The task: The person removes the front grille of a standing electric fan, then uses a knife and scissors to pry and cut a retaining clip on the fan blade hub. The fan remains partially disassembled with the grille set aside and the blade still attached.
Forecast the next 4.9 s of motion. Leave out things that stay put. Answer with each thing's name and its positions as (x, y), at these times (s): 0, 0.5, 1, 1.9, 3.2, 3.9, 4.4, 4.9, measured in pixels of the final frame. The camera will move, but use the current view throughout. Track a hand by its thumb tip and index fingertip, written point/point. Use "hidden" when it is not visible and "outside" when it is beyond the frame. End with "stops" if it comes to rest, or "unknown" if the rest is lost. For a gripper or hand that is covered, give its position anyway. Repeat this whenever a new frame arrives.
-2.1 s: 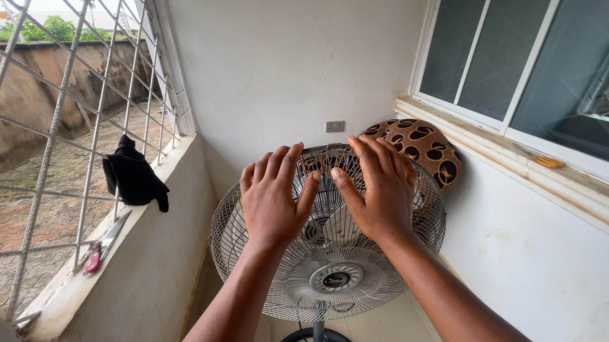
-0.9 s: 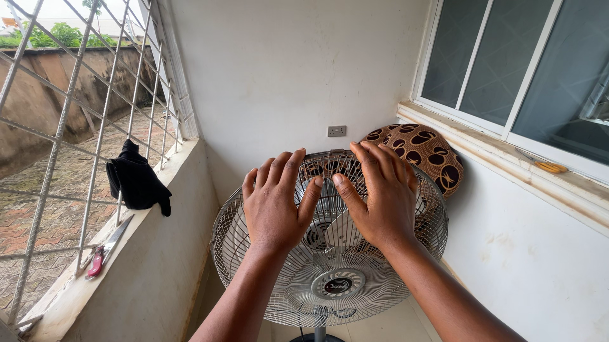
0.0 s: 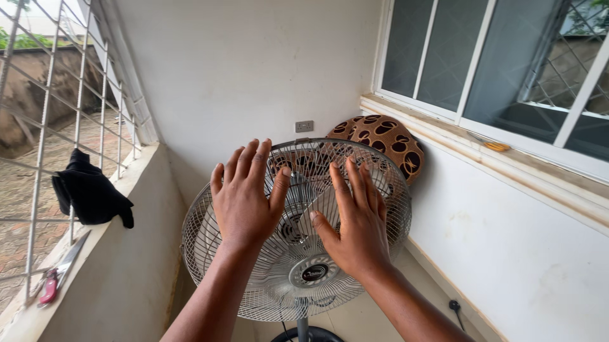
round wire front fan grille: (304, 245) (304, 245) (289, 205) (321, 188) (336, 206) (302, 227) (290, 221) (288, 228)
grey standing electric fan: (293, 226) (293, 226) (287, 194) (325, 174) (338, 188) (309, 208) (296, 202) (294, 206)
left hand: (285, 170)/(263, 141) (324, 267)/(317, 226) (381, 243)/(399, 222) (380, 176)/(366, 178) (382, 183)/(373, 179) (302, 279)/(268, 295) (305, 275)/(300, 288) (294, 279)/(294, 303)
right hand: (316, 214)/(337, 167) (332, 268)/(333, 224) (392, 238)/(389, 212) (379, 204)/(375, 202) (384, 217)/(377, 214) (376, 265)/(367, 256) (350, 278)/(346, 276) (351, 283)/(348, 281)

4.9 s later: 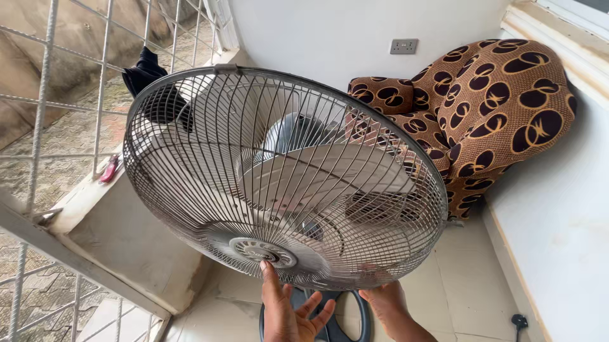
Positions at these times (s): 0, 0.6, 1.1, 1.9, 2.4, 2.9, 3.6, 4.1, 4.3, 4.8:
round wire front fan grille: (276, 199) (281, 198) (274, 199) (273, 203) (286, 201) (321, 189) (292, 207) (358, 207) (383, 209) (384, 241)
grey standing electric fan: (295, 173) (296, 171) (289, 172) (292, 174) (301, 171) (307, 168) (279, 187) (334, 191) (351, 190) (363, 209)
left hand: (263, 262)/(271, 280) (268, 259)/(283, 277) (264, 257)/(276, 279) (262, 260)/(282, 280) (267, 262)/(286, 274) (279, 257)/(280, 272) (200, 263)/(222, 266) (229, 245)/(250, 259) (260, 251)/(272, 261) (280, 268)/(287, 279)
right hand: (360, 278)/(361, 274) (360, 279)/(364, 271) (361, 280)/(360, 281) (346, 279)/(351, 282) (334, 283)/(342, 290) (303, 267)/(295, 278) (315, 252)/(284, 275) (310, 265)/(327, 281) (311, 266)/(310, 283) (313, 271)/(330, 287)

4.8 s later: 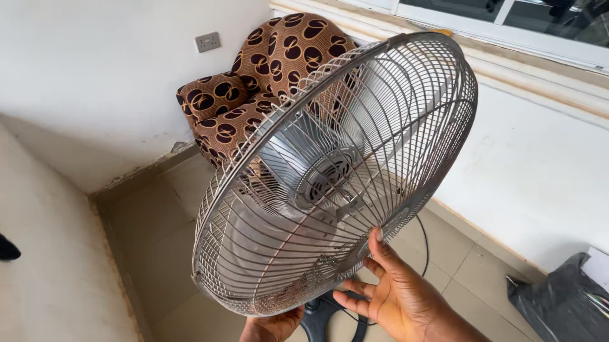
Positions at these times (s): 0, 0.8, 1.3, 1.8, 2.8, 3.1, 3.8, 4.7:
round wire front fan grille: (357, 185) (350, 180) (351, 165) (345, 191) (336, 203) (330, 199) (320, 190) (292, 193)
grey standing electric fan: (324, 176) (323, 172) (322, 154) (320, 159) (317, 165) (311, 163) (286, 176) (247, 186)
left hand: (277, 282)/(290, 284) (259, 277)/(271, 278) (168, 263)/(193, 262) (167, 236)/(172, 266) (158, 242)/(144, 243) (166, 254)/(176, 236) (139, 273)/(160, 247) (96, 310)/(107, 281)
right hand: (379, 233)/(364, 243) (366, 228)/(350, 232) (351, 212)/(356, 219) (345, 220)/(351, 223) (329, 222)/(354, 233) (344, 218)/(351, 232) (432, 152)/(439, 167) (426, 134)/(406, 137)

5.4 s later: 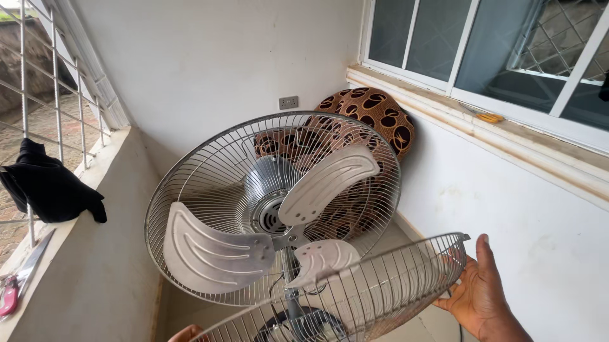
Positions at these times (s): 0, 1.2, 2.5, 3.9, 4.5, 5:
round wire front fan grille: (352, 299) outside (425, 334) stops
grey standing electric fan: (276, 211) (276, 211) (276, 211) (276, 211) (276, 211) (323, 213)
left hand: (184, 302)/(189, 300) outside outside (256, 320)/(263, 311) (269, 284)/(272, 261) (295, 274)/(295, 242)
right hand: (486, 235)/(444, 252) outside outside (330, 289)/(322, 280) (322, 262)/(339, 250) (315, 246)/(337, 230)

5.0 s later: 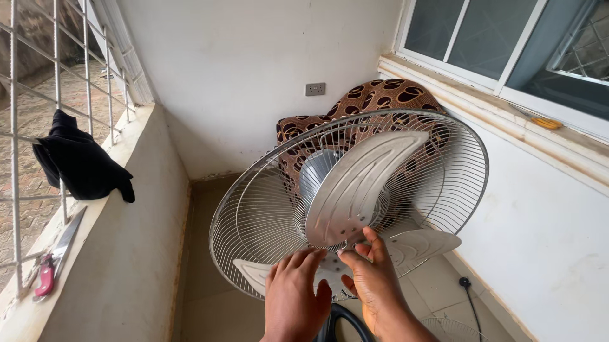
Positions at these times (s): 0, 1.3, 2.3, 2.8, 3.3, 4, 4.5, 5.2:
grey standing electric fan: (343, 204) (338, 206) (354, 212) (354, 211) (365, 214) (352, 223) stops
knife with pink handle: (55, 258) (55, 258) (55, 258) (55, 258) (55, 258) (55, 258) (55, 258) (61, 280)
left hand: (321, 282)/(322, 244) (288, 260)/(272, 221) (410, 315)/(351, 255) (415, 314)/(352, 255) (373, 282)/(343, 260) outside/(71, 326) outside outside
right hand: (344, 249)/(368, 230) (374, 227)/(396, 225) (396, 209)/(387, 208) (383, 228)/(388, 216) (416, 263)/(406, 265) (191, 291)/(192, 309) (36, 325)/(48, 313) (61, 325)/(70, 306)

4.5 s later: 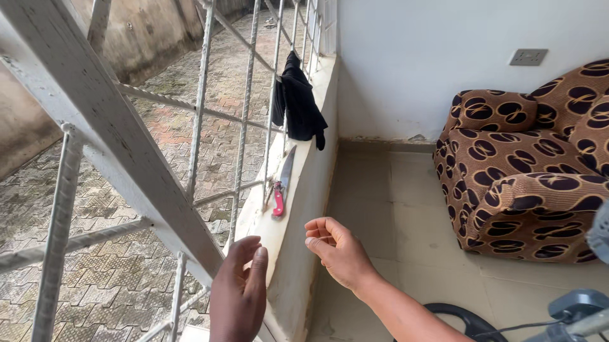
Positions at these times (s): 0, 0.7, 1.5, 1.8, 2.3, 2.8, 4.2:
grey standing electric fan: (580, 309) (580, 309) (580, 309) (580, 309) (580, 309) (580, 309) outside
knife with pink handle: (282, 183) (291, 202) (428, 341) outside outside outside outside
left hand: (260, 250)/(256, 241) (278, 252)/(274, 242) (422, 289)/(422, 291) outside outside outside outside
right hand: (306, 240)/(307, 231) (285, 237)/(292, 224) outside outside unknown

